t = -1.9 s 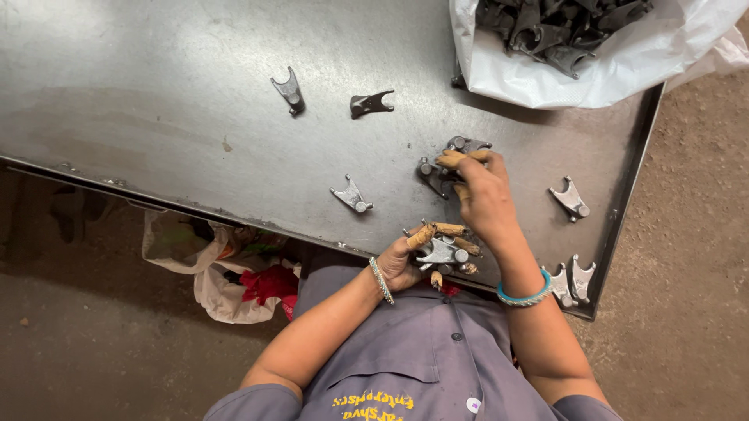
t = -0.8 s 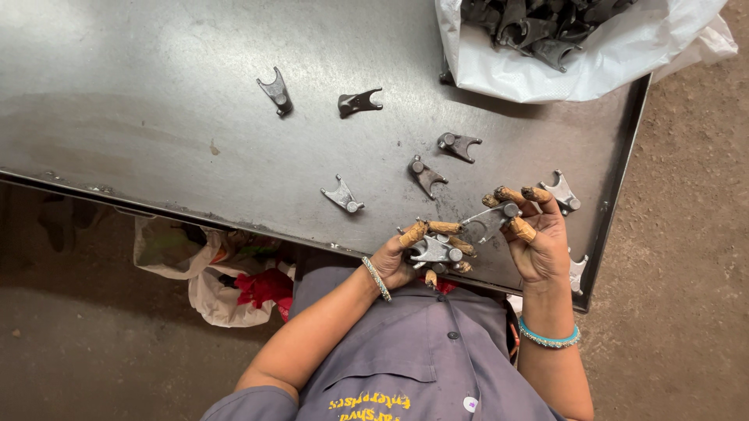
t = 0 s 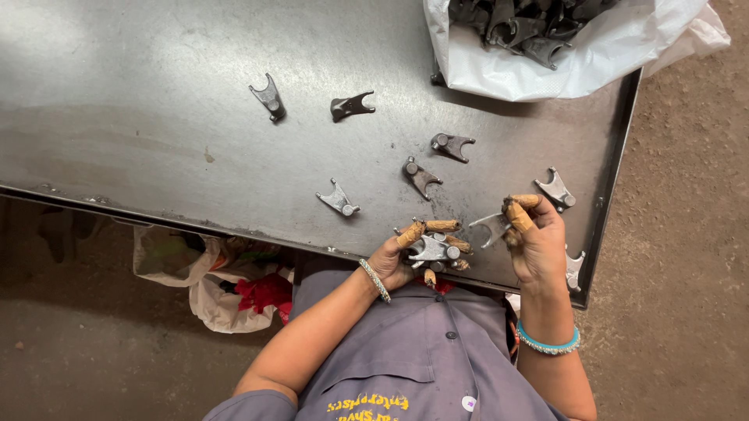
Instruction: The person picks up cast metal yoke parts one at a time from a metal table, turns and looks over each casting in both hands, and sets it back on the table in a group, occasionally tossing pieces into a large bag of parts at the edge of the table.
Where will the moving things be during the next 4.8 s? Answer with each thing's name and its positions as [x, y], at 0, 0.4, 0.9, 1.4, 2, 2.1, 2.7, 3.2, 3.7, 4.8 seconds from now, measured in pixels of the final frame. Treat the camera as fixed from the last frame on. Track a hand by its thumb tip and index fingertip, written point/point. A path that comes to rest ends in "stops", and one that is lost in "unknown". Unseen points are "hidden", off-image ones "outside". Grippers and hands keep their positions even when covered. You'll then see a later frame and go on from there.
bunch of metal yokes: [431, 249] [431, 257] outside hidden hidden hidden hidden hidden hidden hidden
cast metal yoke: [494, 225] [441, 233] hidden hidden hidden hidden hidden hidden hidden hidden
cast metal yoke: [452, 145] [452, 145] [452, 145] [452, 145] [440, 173] [439, 180] [465, 222] [471, 223] [472, 225] [487, 234]
cast metal yoke: [338, 199] [338, 199] [338, 199] [338, 199] [338, 199] [338, 199] [338, 199] [338, 199] [338, 199] [427, 203]
cast metal yoke: [268, 98] [268, 98] [268, 98] [268, 98] [268, 98] [268, 98] [268, 98] [268, 98] [292, 95] [375, 147]
cast metal yoke: [351, 106] [351, 106] [351, 106] [351, 106] [351, 106] [351, 106] [351, 106] [364, 118] [378, 173] [430, 176]
cast metal yoke: hidden hidden [288, 73] [288, 73] [288, 73] [288, 73] [288, 73] [332, 96] [371, 144] [405, 169]
cast metal yoke: hidden hidden [372, 75] [372, 75] [372, 75] [372, 75] [372, 75] [410, 117] [451, 154] [451, 154]
cast metal yoke: hidden hidden [286, 168] [286, 168] [286, 168] [286, 168] [286, 168] [286, 168] hidden [396, 178]
cast metal yoke: hidden hidden [416, 26] [413, 21] [421, 61] [422, 69] [434, 136] stops
cast metal yoke: [438, 76] [438, 76] [438, 76] [422, 50] [433, 91] [442, 107] [475, 158] stops
left hand: [415, 224]/[455, 223] [429, 233]/[445, 224] outside [448, 70]/outside [451, 118]/[445, 59] [455, 127]/[452, 82] [368, 83]/[359, 54] [399, 119]/[393, 107] [333, 124]/[306, 92] [423, 223]/[410, 169]
right hand: [513, 205]/[517, 202] [448, 238]/[464, 224] [520, 218]/[527, 204] [450, 176]/[453, 144] [447, 186]/[444, 171] [447, 195]/[442, 177] [467, 231]/[479, 220] [475, 235]/[478, 215] [496, 232]/[498, 198] [512, 231]/[506, 221]

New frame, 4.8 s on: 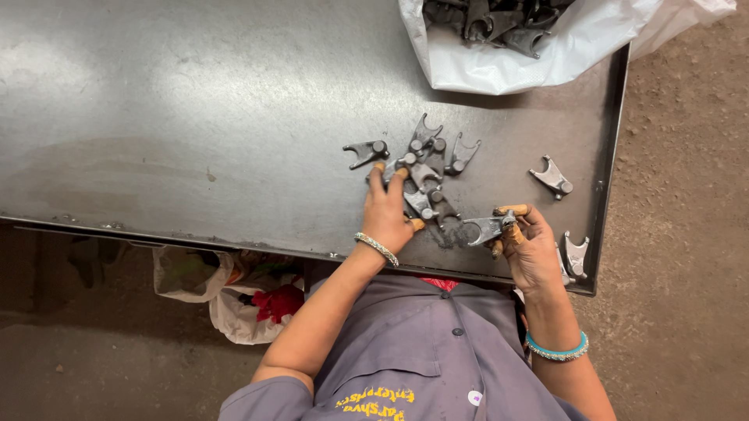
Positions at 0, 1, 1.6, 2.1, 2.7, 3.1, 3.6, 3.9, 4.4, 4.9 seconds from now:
cast metal yoke: [486, 228] [448, 226] [441, 229] [545, 176] [561, 157] stops
cast metal yoke: [444, 212] [444, 212] [444, 212] [444, 212] [447, 210] [470, 217] [488, 217] [478, 223] [436, 236] [216, 261]
cast metal yoke: [398, 171] [400, 177] [400, 177] [400, 177] [400, 177] [400, 177] [400, 177] [416, 180] stops
cast metal yoke: [384, 181] [400, 203] [400, 203] [400, 203] [400, 203] [400, 203] [400, 203] [426, 215] stops
left hand: [422, 222]/[404, 170] [427, 213]/[433, 209] [427, 209]/[430, 208] [401, 196]/[390, 182] [393, 215]/[379, 180] [401, 217]/[388, 186] [411, 218]/[398, 188] [439, 227]/[426, 186] [444, 248]/[436, 221] [249, 250]/[227, 243]
right hand: [510, 223]/[504, 213] [458, 236]/[465, 213] [442, 249]/[456, 223] [531, 184]/[563, 179] [432, 228]/[444, 191] [461, 229]/[484, 205] [473, 229]/[505, 211] [497, 222]/[502, 212] [466, 226]/[458, 221] [460, 244]/[467, 206]

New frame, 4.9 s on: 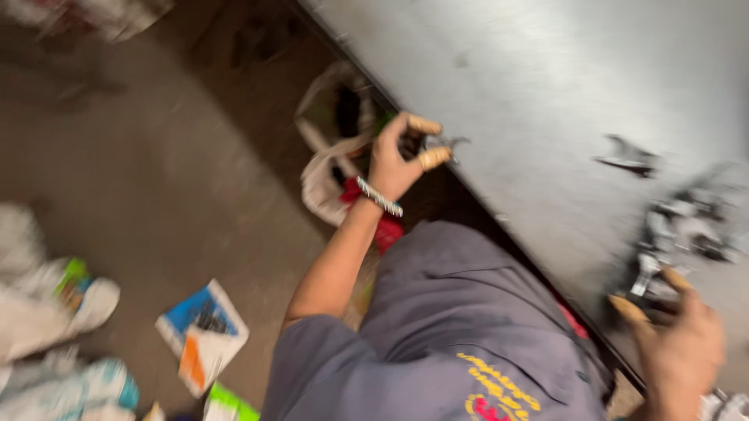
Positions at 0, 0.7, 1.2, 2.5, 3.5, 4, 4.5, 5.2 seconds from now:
cast metal yoke: [435, 145] [304, 183] hidden hidden hidden hidden hidden hidden
cast metal yoke: hidden hidden [652, 274] outside [686, 209] [686, 190] hidden hidden
cast metal yoke: [628, 158] [628, 158] [628, 158] [628, 158] [628, 158] [628, 158] [608, 213] [611, 252]
cast metal yoke: [693, 279] [693, 279] [693, 279] [693, 279] [693, 286] [717, 293] [731, 327] [665, 261]
red bag: [377, 220] [377, 220] [372, 209] [446, 230] hidden hidden hidden hidden
left hand: [447, 155]/[434, 133] [316, 180]/[299, 174] [386, 226]/[388, 209] [608, 264]/[628, 238] [582, 166]/[596, 175] [622, 185]/[630, 116] [637, 235]/[625, 190] [616, 223]/[625, 235]
right hand: [618, 309]/[667, 286] [640, 294]/[645, 315] [645, 309]/[666, 317] [698, 331]/[680, 308] [655, 286]/[677, 284] [634, 277]/[678, 277] [712, 332]/[714, 309] [658, 262]/[681, 250]

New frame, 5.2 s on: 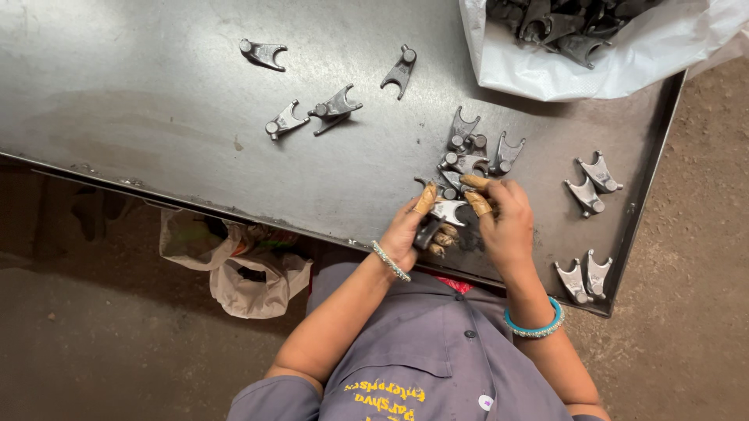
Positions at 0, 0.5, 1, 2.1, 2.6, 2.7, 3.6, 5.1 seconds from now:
cast metal yoke: [442, 213] [416, 222] [435, 228] [443, 241] [441, 237] [442, 239] [296, 273] [402, 217]
cast metal yoke: [454, 182] [468, 208] [488, 219] [476, 222] [474, 219] [473, 217] [319, 245] hidden
left hand: [427, 192]/[444, 194] [426, 204]/[431, 194] [441, 220]/[439, 204] [454, 220]/[459, 217] [452, 216]/[454, 219] [453, 218]/[455, 220] [301, 247]/[309, 256] [407, 202]/[417, 198]
right hand: [471, 201]/[477, 184] [468, 223]/[488, 211] [476, 230]/[518, 212] [478, 245]/[521, 218] [478, 242]/[503, 217] [482, 240]/[498, 216] [444, 220]/[475, 188] [487, 211]/[472, 205]

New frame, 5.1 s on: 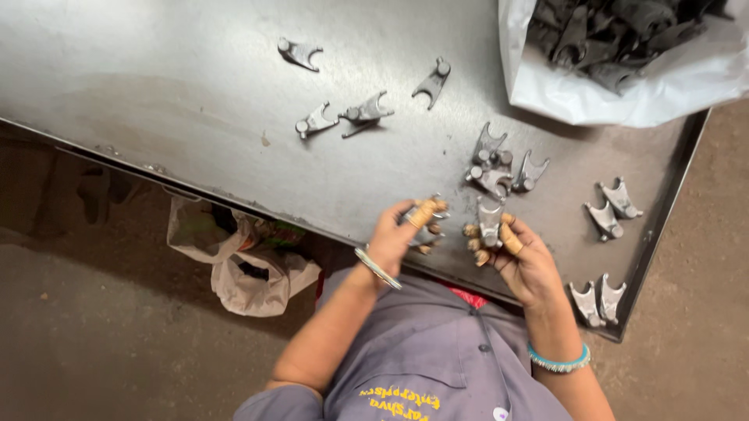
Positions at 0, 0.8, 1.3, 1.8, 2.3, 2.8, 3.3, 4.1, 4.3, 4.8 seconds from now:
cast metal yoke: [424, 226] [625, 42] hidden hidden hidden hidden hidden hidden hidden hidden
cast metal yoke: [300, 54] [300, 54] [303, 53] [309, 100] [309, 97] [309, 97] [325, 111] hidden hidden hidden
cast metal yoke: [315, 120] [315, 120] [315, 120] [358, 148] [468, 192] hidden hidden hidden hidden hidden
cast metal yoke: [366, 112] [366, 112] [366, 112] [373, 114] [480, 176] hidden hidden hidden hidden hidden
cast metal yoke: [433, 83] [433, 83] [432, 86] [448, 140] [499, 212] hidden hidden hidden hidden hidden
cast metal yoke: hidden hidden hidden hidden hidden hidden [473, 99] [479, 97] [482, 113] [481, 138]
left hand: [430, 211]/[438, 208] [662, 76]/outside [345, 108]/[300, 30] [354, 164]/[362, 97] [461, 219]/[471, 159] [316, 124]/[243, 74] [314, 124]/[261, 38] [487, 111]/[487, 78] [481, 126]/[486, 100] [478, 219]/[478, 205]
right hand: [507, 227]/[492, 219] [663, 99]/[688, 74] [448, 115]/[435, 69] [451, 153]/[456, 122] [497, 238]/[533, 211] [508, 257]/[531, 235] [501, 259]/[523, 236] [505, 259]/[546, 242] [505, 258]/[539, 240] [538, 244]/[527, 234]

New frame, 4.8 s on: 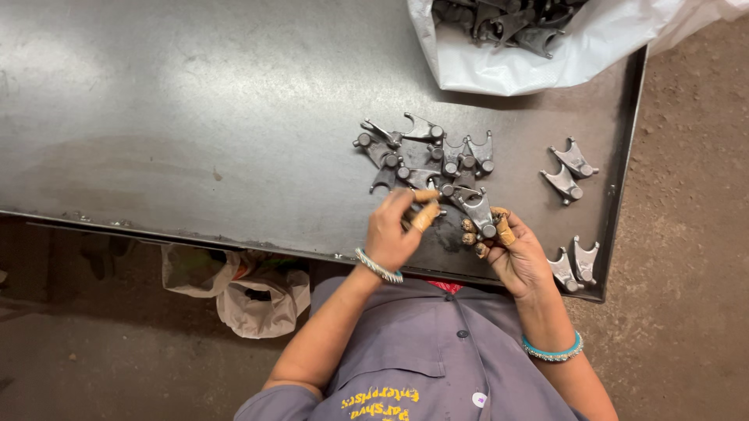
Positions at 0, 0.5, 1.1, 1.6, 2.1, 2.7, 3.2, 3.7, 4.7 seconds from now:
left hand: [430, 211]/[429, 197] [398, 207]/[432, 219] [416, 222]/[426, 211] [451, 225]/[457, 225] [443, 223]/[455, 225] [387, 192]/[408, 186] [405, 204]/[415, 180] [416, 196]/[439, 209] [394, 201]/[438, 206]
right hand: [502, 221]/[491, 213] [461, 219]/[465, 198] [489, 230]/[504, 205] [503, 237]/[514, 204] [494, 230]/[483, 219] [453, 221]/[447, 193] [494, 224]/[498, 209] [495, 223]/[488, 212] [481, 228]/[491, 201]

